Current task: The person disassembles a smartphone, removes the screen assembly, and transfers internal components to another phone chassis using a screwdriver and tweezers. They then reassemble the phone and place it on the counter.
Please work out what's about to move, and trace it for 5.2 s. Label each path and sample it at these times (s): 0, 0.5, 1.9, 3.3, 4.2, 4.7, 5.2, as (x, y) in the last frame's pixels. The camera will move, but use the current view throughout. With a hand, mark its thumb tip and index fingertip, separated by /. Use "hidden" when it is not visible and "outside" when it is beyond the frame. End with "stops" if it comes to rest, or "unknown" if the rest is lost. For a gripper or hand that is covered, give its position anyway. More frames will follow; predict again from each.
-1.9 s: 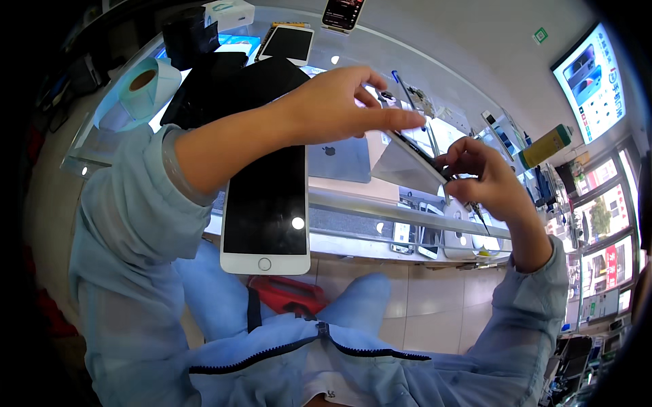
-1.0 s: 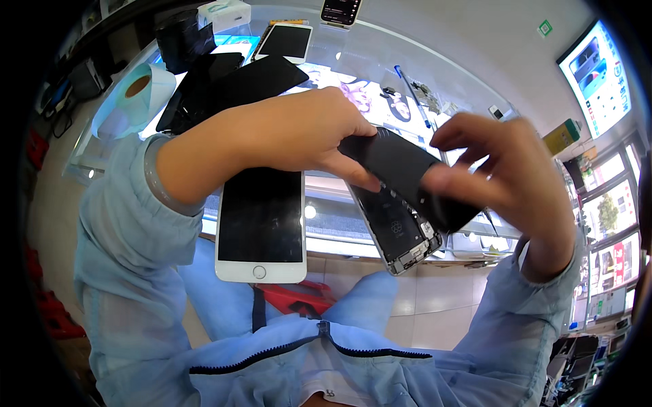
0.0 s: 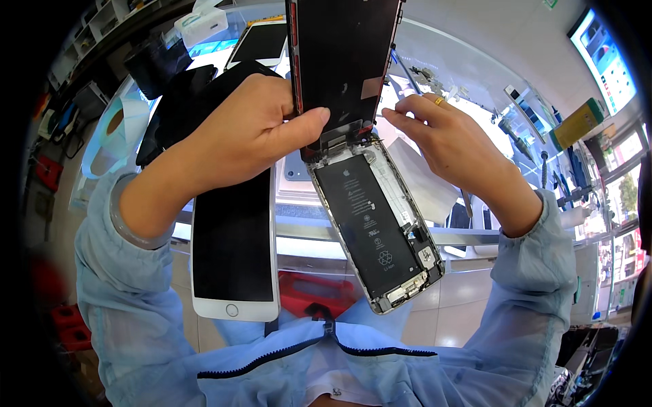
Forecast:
black-screen smartphone: (371, 209) (374, 216) (386, 227) (470, 55) (475, 63) stops
large white smartphone: (234, 236) (234, 236) (234, 236) (234, 236) (238, 235) (300, 252) (333, 274)
left hand: (325, 118)/(305, 133) (334, 146)/(317, 141) (354, 137)/(340, 145) (263, 69)/(229, 76) (223, 4)/(213, 25) (289, 76)/(258, 79) (291, 282)/(285, 261)
right hand: (417, 135)/(393, 115) (448, 96)/(433, 76) (399, 296)/(396, 239) (474, 67)/(475, 61) (277, 332)/(210, 276) (334, 331)/(301, 303) (343, 337)/(316, 319)

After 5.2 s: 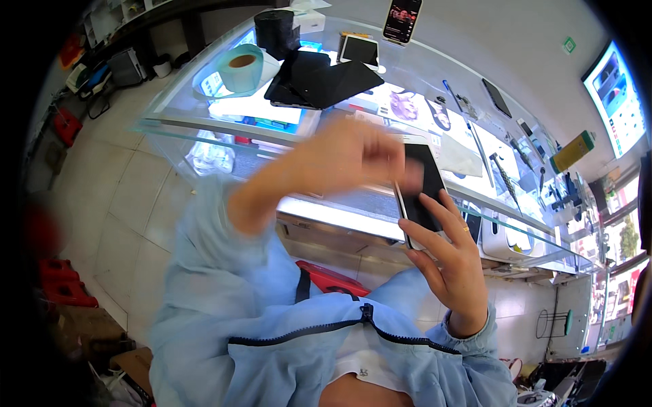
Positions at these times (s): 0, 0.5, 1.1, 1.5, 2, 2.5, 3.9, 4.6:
large white smartphone: (422, 191) (415, 207) (416, 208) (406, 218) (403, 221) (405, 204) (421, 156) hidden
loose black phone screen: (341, 83) (341, 83) (341, 83) (341, 83) (341, 83) (341, 83) (311, 36) (331, 56)
left hand: (403, 185)/(389, 181) (376, 210)/(430, 213) (368, 212)/(428, 218) (359, 214)/(427, 227) (352, 217)/(425, 228) (355, 209)/(420, 214) (297, 52)/(287, 46) (303, 57)/(311, 63)
right hand: (413, 256)/(405, 227) (399, 277)/(410, 244) (411, 271)/(441, 237) (474, 165)/(479, 150) (453, 200)/(467, 176) (392, 272)/(416, 237) (427, 210)/(449, 179) unknown

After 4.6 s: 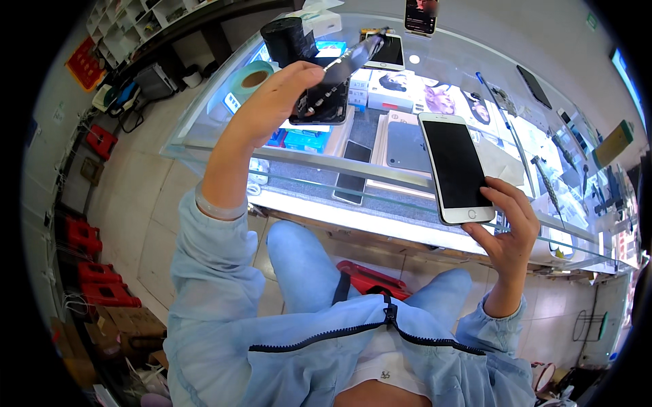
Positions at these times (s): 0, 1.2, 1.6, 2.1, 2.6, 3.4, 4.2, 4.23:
loose black phone screen: (344, 63) (389, 106) (401, 92) stops
black-screen smartphone: (323, 100) (323, 100) (329, 89) (317, 93) (316, 93) (328, 87) stops
left hand: (312, 69)/(326, 72) (385, 146)/(377, 114) (355, 98)/(330, 70) (309, 43)/(308, 56) (313, 46)/(311, 60) (338, 104)/(321, 79) (413, 199)/(460, 132) (411, 200)/(462, 132)

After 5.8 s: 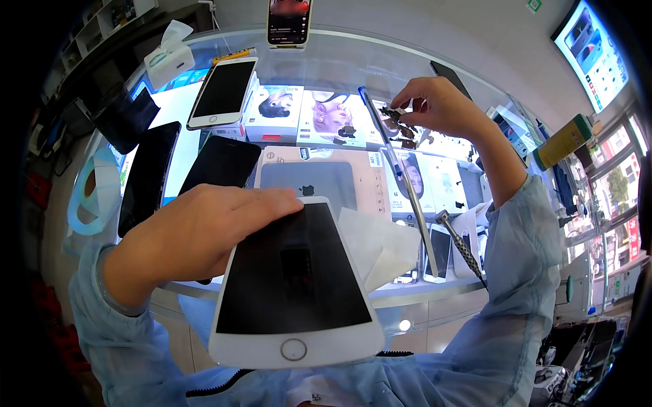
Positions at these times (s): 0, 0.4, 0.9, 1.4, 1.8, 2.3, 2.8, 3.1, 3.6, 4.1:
large white smartphone: (293, 273) (297, 277) (302, 279) (303, 285) (303, 285) (302, 285) (303, 281) (304, 275) (306, 265) (298, 272)
small black camera component: (389, 112) (389, 112) (398, 100) (383, 140) (374, 150) (376, 142) (415, 116) (419, 115) (406, 109) hidden
left hand: (266, 243)/(299, 203) (244, 234)/(294, 202) (270, 256)/(297, 205) stops
right hand: (403, 116)/(395, 106) (403, 117)/(396, 108) (410, 109)/(405, 98) (402, 143)/(389, 129) (393, 147)/(383, 106) (393, 152)/(387, 112) (430, 125)/(402, 106) (431, 123)/(404, 105) (419, 110)/(415, 106) (363, 125)/(355, 116)

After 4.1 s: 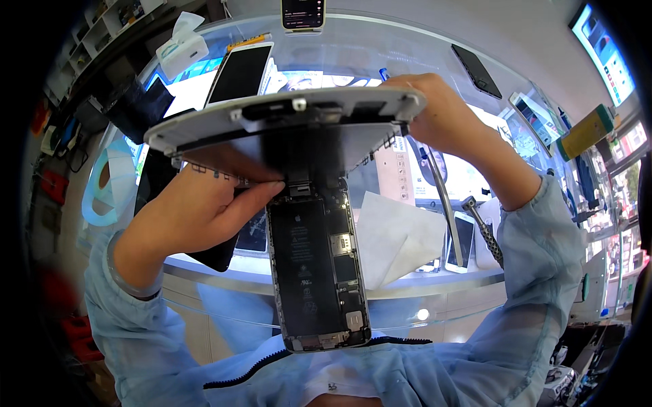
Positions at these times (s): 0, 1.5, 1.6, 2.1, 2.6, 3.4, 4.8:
large white smartphone: (318, 259) (316, 260) (316, 260) (317, 259) (344, 239) (369, 233) (365, 225)
left hand: (270, 194)/(274, 177) (270, 194)/(269, 184) (270, 194)/(269, 184) (264, 196)/(271, 175) (283, 179)/(272, 172) (281, 168)/(276, 158) (275, 165)/(263, 156)
right hand: (385, 107)/(376, 98) (446, 85)/(410, 74) (441, 84)/(408, 73) (402, 85)/(396, 74) (453, 167)/(443, 141) (371, 275)/(364, 214) (384, 243)/(383, 238)

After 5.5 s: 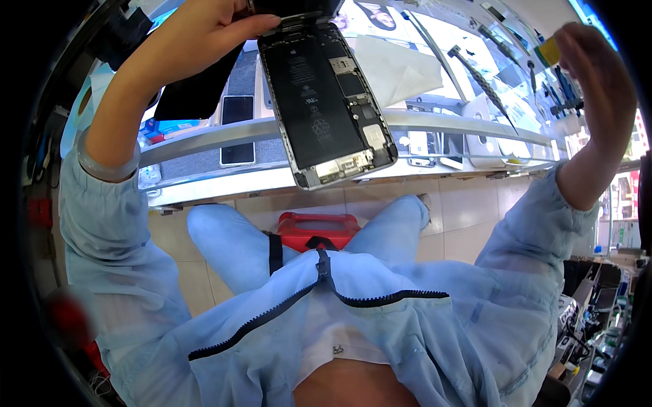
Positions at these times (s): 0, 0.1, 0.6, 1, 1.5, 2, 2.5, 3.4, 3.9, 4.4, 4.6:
large white smartphone: (322, 102) (325, 98) (313, 70) (316, 81) (333, 76) (317, 94) stops
black-screen smartphone: (146, 46) (146, 46) (146, 46) (146, 46) (146, 46) (146, 46) (146, 46) (146, 46) (162, 64) (164, 68) (161, 73)
left hand: (264, 31)/(270, 23) (262, 32)/(260, 31) (270, 40)/(298, 20) (250, 51)/(291, 23) (277, 32)/(296, 6) (254, 236)/(240, 221) (206, 258)/(195, 235) (161, 144)/(164, 49) (158, 96)/(184, 34) (144, 14)/(160, 2) (143, 20)/(157, 3)
right hand: (559, 55)/(560, 42) (565, 102)/(565, 80) (289, 168)/(333, 64) (305, 184)/(356, 101) (354, 188)/(407, 149) (396, 221)/(410, 201) (433, 238)/(435, 217) (411, 215)/(407, 188) (326, 4)/outside (204, 77)/(185, 53) (202, 117)/(182, 79)

